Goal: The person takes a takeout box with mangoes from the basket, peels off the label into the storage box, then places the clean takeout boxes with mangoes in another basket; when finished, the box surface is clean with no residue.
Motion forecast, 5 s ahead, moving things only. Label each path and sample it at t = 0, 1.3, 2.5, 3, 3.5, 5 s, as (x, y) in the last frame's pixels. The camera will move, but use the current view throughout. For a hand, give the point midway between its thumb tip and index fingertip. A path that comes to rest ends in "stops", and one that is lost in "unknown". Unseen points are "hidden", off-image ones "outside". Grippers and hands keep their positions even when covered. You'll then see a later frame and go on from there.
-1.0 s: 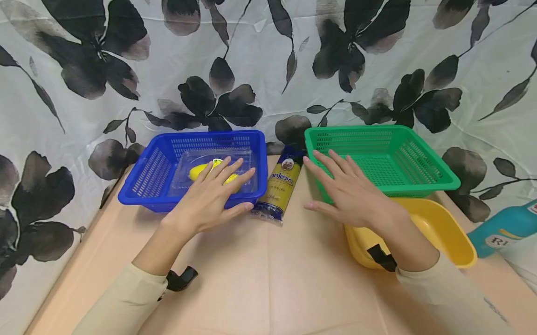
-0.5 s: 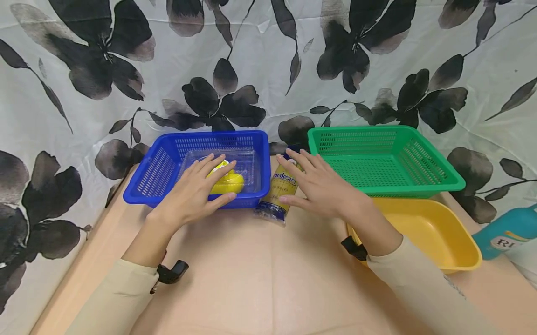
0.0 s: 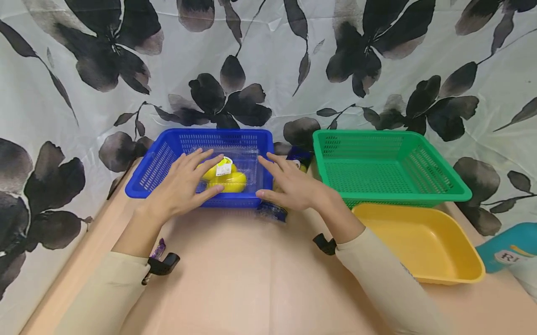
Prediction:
clear plastic takeout box with two mangoes: (221, 169) (222, 170) (212, 154) (213, 154) (235, 174) (297, 241)
white label with mango picture: (224, 167) (226, 168) (219, 147) (219, 146) (242, 168) (299, 232)
left hand: (220, 173) (195, 162) (182, 138) (178, 137) (198, 154) (246, 236)
right hand: (256, 175) (257, 174) (267, 167) (277, 169) (289, 184) (347, 236)

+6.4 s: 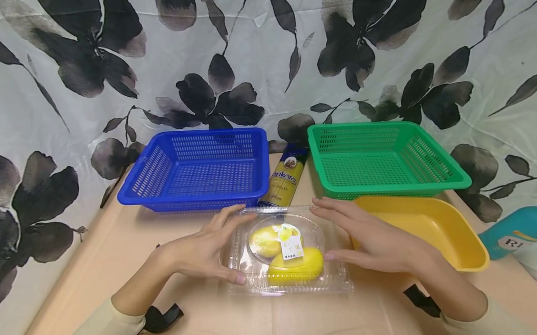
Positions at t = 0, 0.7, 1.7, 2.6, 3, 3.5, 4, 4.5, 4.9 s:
white label with mango picture: (290, 243) (290, 243) (287, 243) (299, 217) (322, 220) (357, 218) (382, 217) (400, 221) (397, 225)
right hand: (317, 235) (288, 255) (294, 257) (302, 216) (331, 217) (365, 214) (387, 214) (405, 216) (401, 224)

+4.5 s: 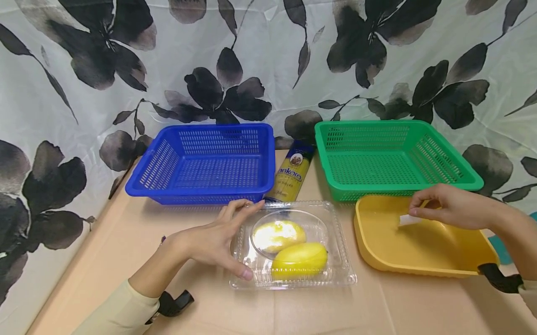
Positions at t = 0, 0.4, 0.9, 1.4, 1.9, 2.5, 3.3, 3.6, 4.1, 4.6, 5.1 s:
clear plastic takeout box with two mangoes: (291, 246) (291, 245) (290, 245) (290, 245) (290, 245) (291, 245) (289, 244) (291, 247) (295, 245) (306, 233) (328, 204)
white label with mango picture: (409, 221) (406, 225) (405, 235) stops
right hand: (413, 217) (410, 225) (410, 233) (396, 217) (377, 215) (342, 220) (326, 241) (329, 247) (333, 245) (345, 235) (372, 211)

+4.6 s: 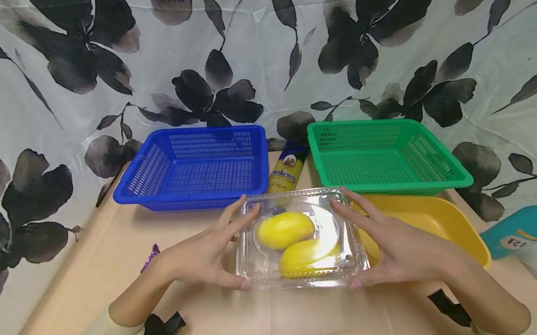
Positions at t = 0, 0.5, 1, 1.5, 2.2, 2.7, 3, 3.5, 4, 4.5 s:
clear plastic takeout box with two mangoes: (301, 238) (323, 209) (343, 175) (368, 153) (376, 141) (378, 150) (378, 155) (371, 160) stops
left hand: (253, 244) (270, 223) (300, 192) (327, 166) (345, 143) (351, 147) (349, 153) (345, 161) (346, 163) (339, 163)
right hand: (341, 240) (367, 215) (395, 184) (419, 164) (414, 135) (407, 137) (401, 141) (392, 148) (391, 154) (395, 152)

